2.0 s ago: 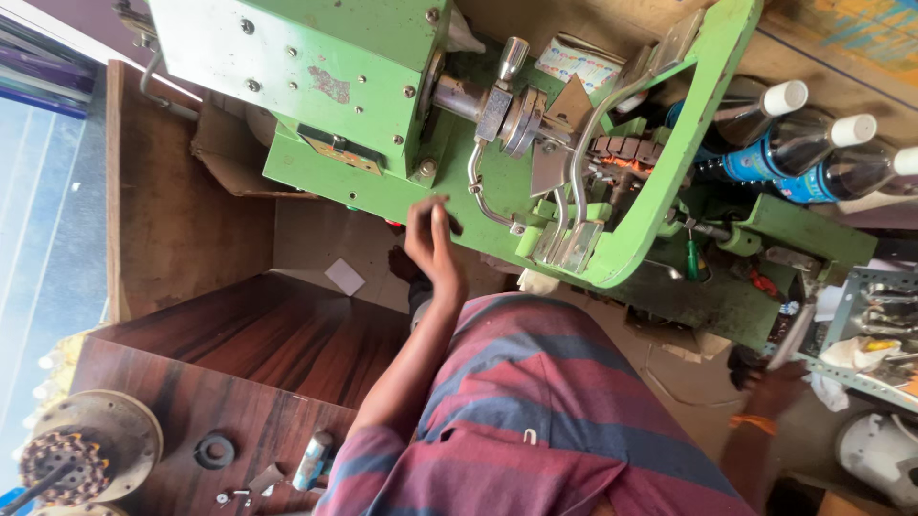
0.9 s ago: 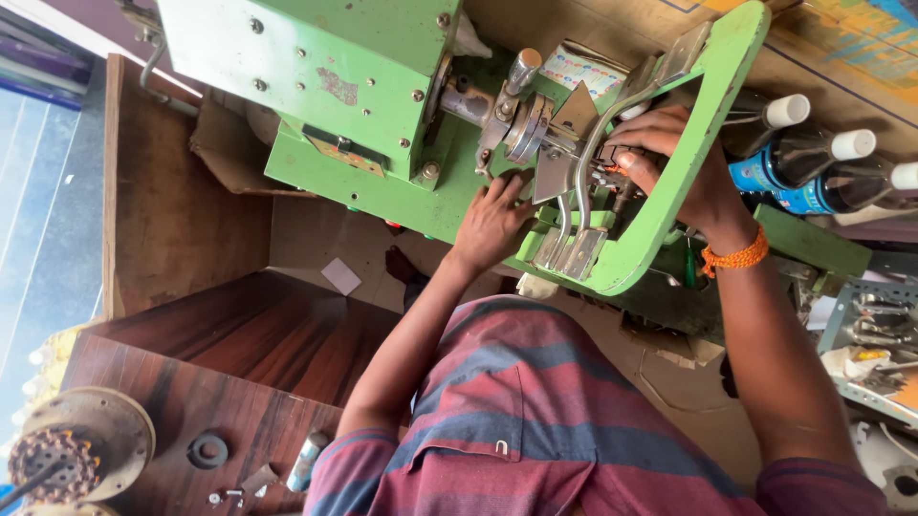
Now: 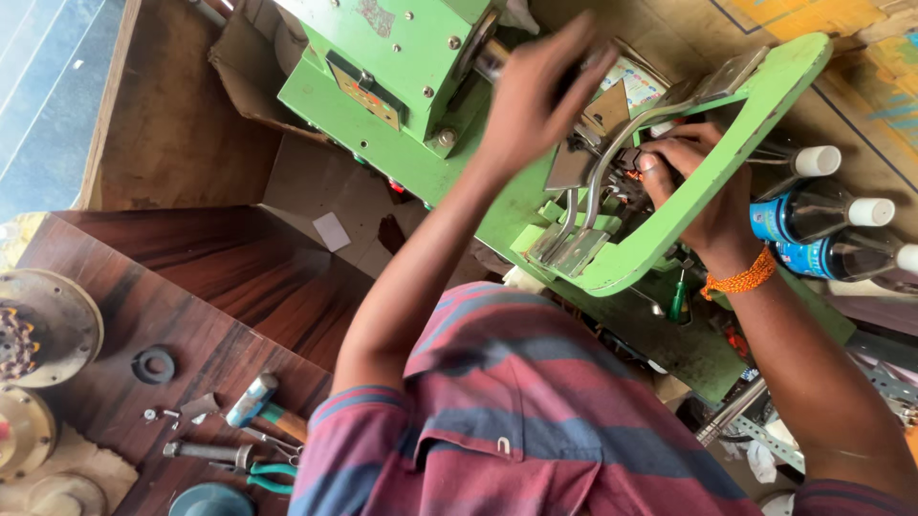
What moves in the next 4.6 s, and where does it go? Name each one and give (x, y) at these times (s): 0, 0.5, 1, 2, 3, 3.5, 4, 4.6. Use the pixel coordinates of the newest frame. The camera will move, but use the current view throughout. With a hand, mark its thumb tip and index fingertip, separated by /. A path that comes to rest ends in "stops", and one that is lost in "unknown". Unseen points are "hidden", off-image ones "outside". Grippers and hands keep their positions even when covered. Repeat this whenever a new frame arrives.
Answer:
copper-wound stator: (643, 169) (643, 171) (641, 187) (631, 173) stops
metal winding flyer with curved arm: (552, 97) (538, 99) (525, 101) (532, 99) stops
left hand: (591, 70)/(591, 53) (539, 241)/(540, 206) (510, 237)/(533, 224) (384, 205)/(392, 194) (445, 264)/(441, 255) (452, 275)/(449, 266) (460, 279)/(457, 272) (473, 285)/(472, 274)
right hand: (649, 160)/(650, 156) (668, 154)/(657, 148) (710, 169)/(680, 150) (698, 156)/(698, 139) (685, 152)/(665, 178) (686, 158)/(661, 171) stops

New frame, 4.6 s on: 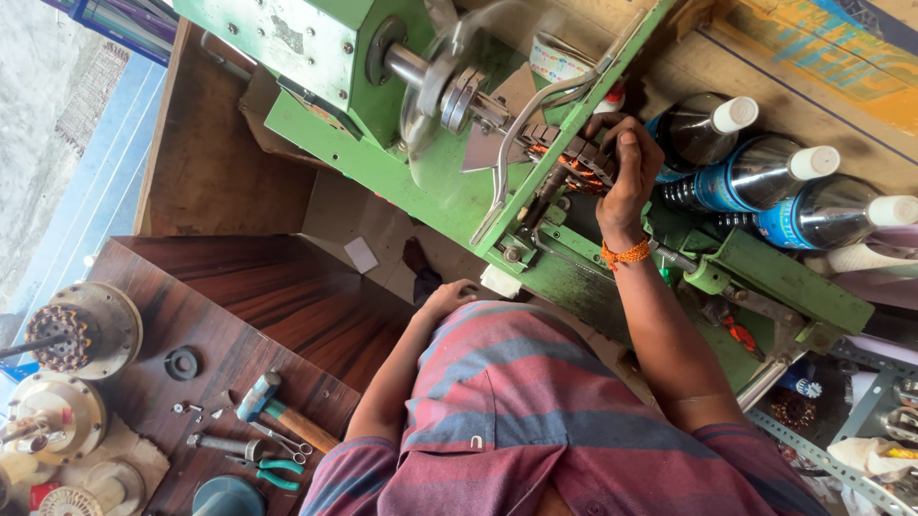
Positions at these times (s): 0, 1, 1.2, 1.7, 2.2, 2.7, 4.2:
left hand: (478, 294)/(479, 284) (513, 285)/(513, 282) (509, 287)/(509, 286) (508, 288)/(507, 290) (456, 281)/(454, 296) (461, 280)/(460, 290) (465, 286)/(461, 293)
right hand: (631, 131)/(607, 151) (636, 132)/(618, 129) (634, 130)/(611, 143) (636, 132)/(618, 136) (631, 131)/(610, 150) (628, 127)/(606, 150) (620, 130)/(602, 157)

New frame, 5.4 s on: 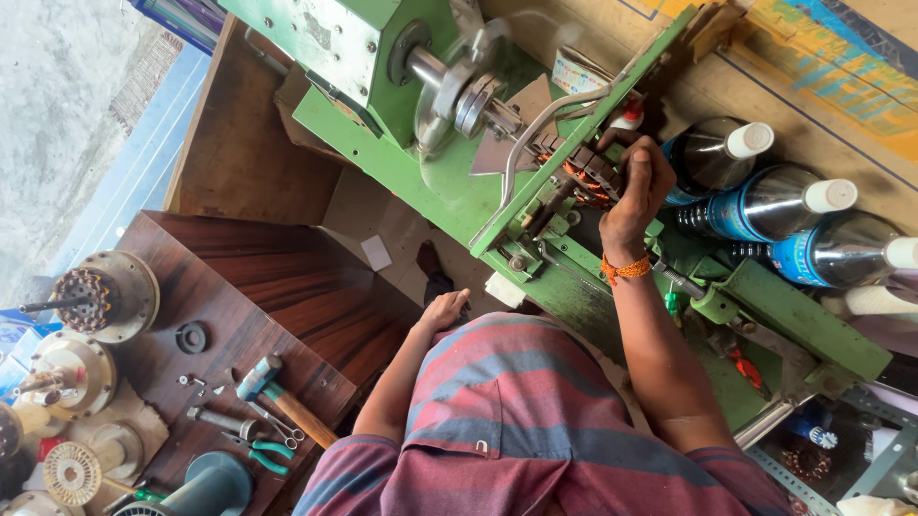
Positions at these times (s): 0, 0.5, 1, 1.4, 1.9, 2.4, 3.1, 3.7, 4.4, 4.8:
copper-wound stator: (581, 172) (582, 171) (579, 175) (580, 171) (578, 174) (575, 175) (549, 165) stops
metal winding flyer with curved arm: (466, 99) (466, 99) (466, 99) (466, 99) (466, 99) (466, 99) (454, 84) (470, 98) (481, 94) (479, 97)
steel lever handle: (765, 423) (765, 423) (765, 423) (765, 423) (765, 423) (765, 423) (864, 390) (780, 432) (794, 448) (890, 458)
left hand: (471, 287)/(468, 295) (470, 286)/(466, 298) (474, 283)/(472, 289) (475, 281)/(473, 290) (475, 280)/(475, 287) (427, 240)/(436, 257) (458, 75)/(461, 78) (438, 186)/(434, 164) (467, 269)/(501, 232) (472, 259)/(501, 232)
right hand: (644, 147)/(625, 174) (652, 150)/(631, 175) (656, 151)/(641, 166) (655, 151)/(656, 139) (662, 152)/(664, 139) (686, 143)/(690, 132) (883, 410)/(861, 406) (765, 447)/(775, 457) (822, 484)/(809, 489) (915, 494)/outside

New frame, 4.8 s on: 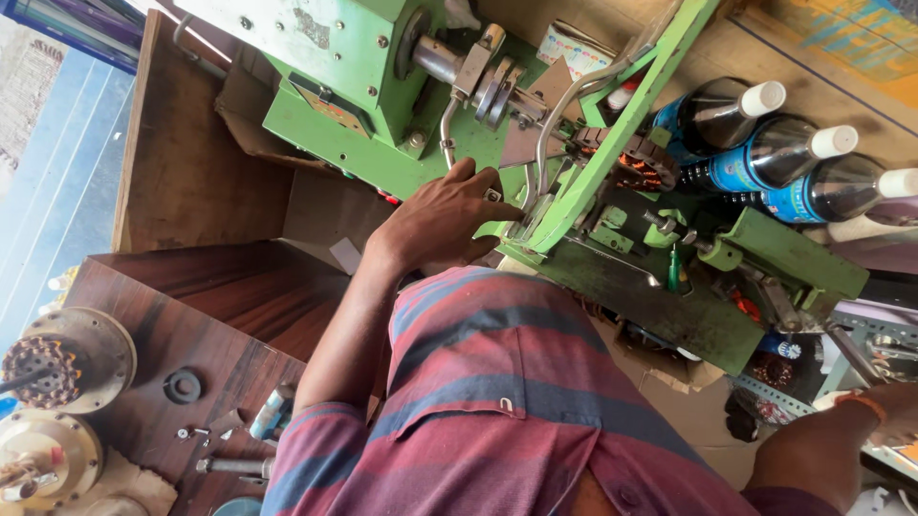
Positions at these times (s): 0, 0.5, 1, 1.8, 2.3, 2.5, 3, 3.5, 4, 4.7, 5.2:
copper-wound stator: (627, 159) (627, 159) (627, 159) (607, 142) (610, 143) (615, 148) (615, 147) (602, 139) (605, 137) (607, 144) (607, 144)
steel lever handle: (855, 358) (863, 360) hidden hidden hidden hidden hidden hidden hidden (814, 383) (769, 374)
left hand: (495, 251)/(521, 219) (490, 256)/(518, 220) (400, 203)/(415, 193) (601, 188)/(601, 162) (605, 179)/(601, 144) (611, 169)/(613, 153) (616, 174)/(617, 151) (603, 152)/(610, 148) (486, 144)/(513, 118) (434, 140)/(491, 112) (449, 141)/(494, 120)
right hand: (876, 383)/(890, 406) outside (900, 238)/outside (668, 176)/(662, 139) (667, 170)/(664, 133) (671, 168)/(667, 133) (663, 164)/(663, 148) (631, 145)/(640, 117) (628, 143)/(634, 117) outside (784, 400)/(747, 397)

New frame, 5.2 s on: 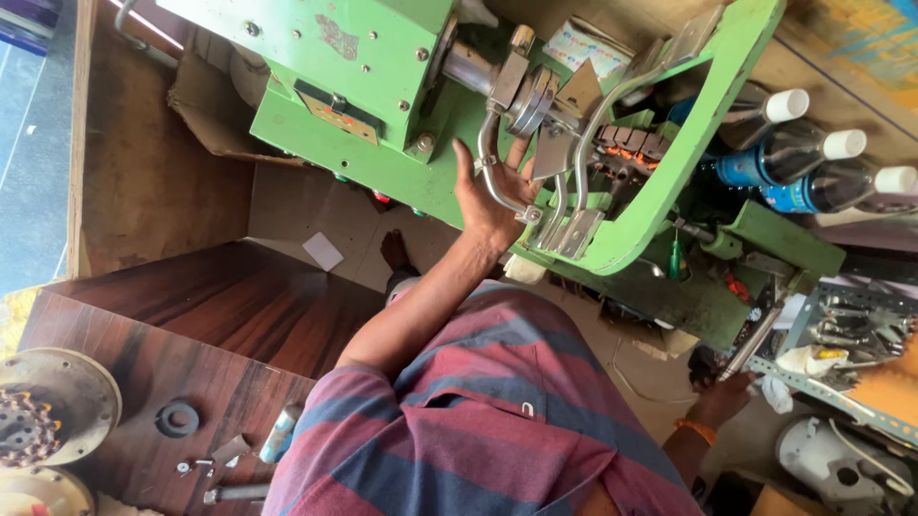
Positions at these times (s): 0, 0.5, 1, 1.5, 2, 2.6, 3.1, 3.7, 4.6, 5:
steel lever handle: (750, 344) (767, 350) (767, 350) (767, 350) (767, 350) (767, 350) (733, 332) (758, 337) (767, 332) (758, 333)
left hand: (454, 141)/(499, 116) (489, 39)/(512, 23) (467, 150)/(466, 124) (406, 199)/(404, 187) (621, 52)/(598, 41) (529, 232)/(553, 197) (647, 225)/(691, 208) (666, 224)/(664, 219) (707, 339)/(759, 340) (543, 214)/(540, 194)
right hand: (762, 366)/(727, 364) (639, 138)/(658, 115) (619, 162)/(625, 126) (615, 152)/(627, 124) (606, 148)/(619, 119) (685, 211)/(699, 192) (719, 355)/(706, 356) (752, 360)/(736, 366) (749, 348)/(757, 348) (737, 336)/(738, 354)

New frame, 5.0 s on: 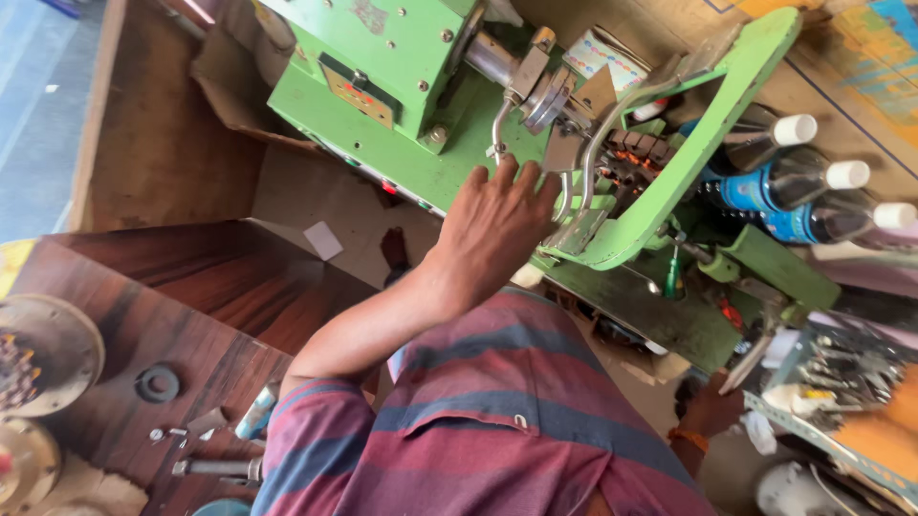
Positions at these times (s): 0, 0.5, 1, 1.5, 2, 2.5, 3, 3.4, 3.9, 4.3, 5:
copper-wound stator: (638, 155) (638, 155) (639, 150) (637, 142) (616, 141) (620, 148) (636, 164) (636, 165) (614, 157) stops
steel lever handle: (747, 363) (763, 378) stops
left hand: (548, 211)/(547, 191) (534, 251)/(550, 230) (470, 238)/(463, 199) (314, 162)/(308, 158) (342, 213)/(335, 202) (349, 226)/(341, 215) (429, 249)/(425, 241) (428, 265)/(425, 256) stops
right hand: (726, 364)/(726, 383) (678, 151)/(690, 139) (630, 164)/(644, 148) (635, 159)/(649, 144) (606, 145)/(625, 127) (631, 158)/(631, 125) (738, 145)/(668, 129) (688, 130)/(657, 119) (672, 131)/(651, 135) stops

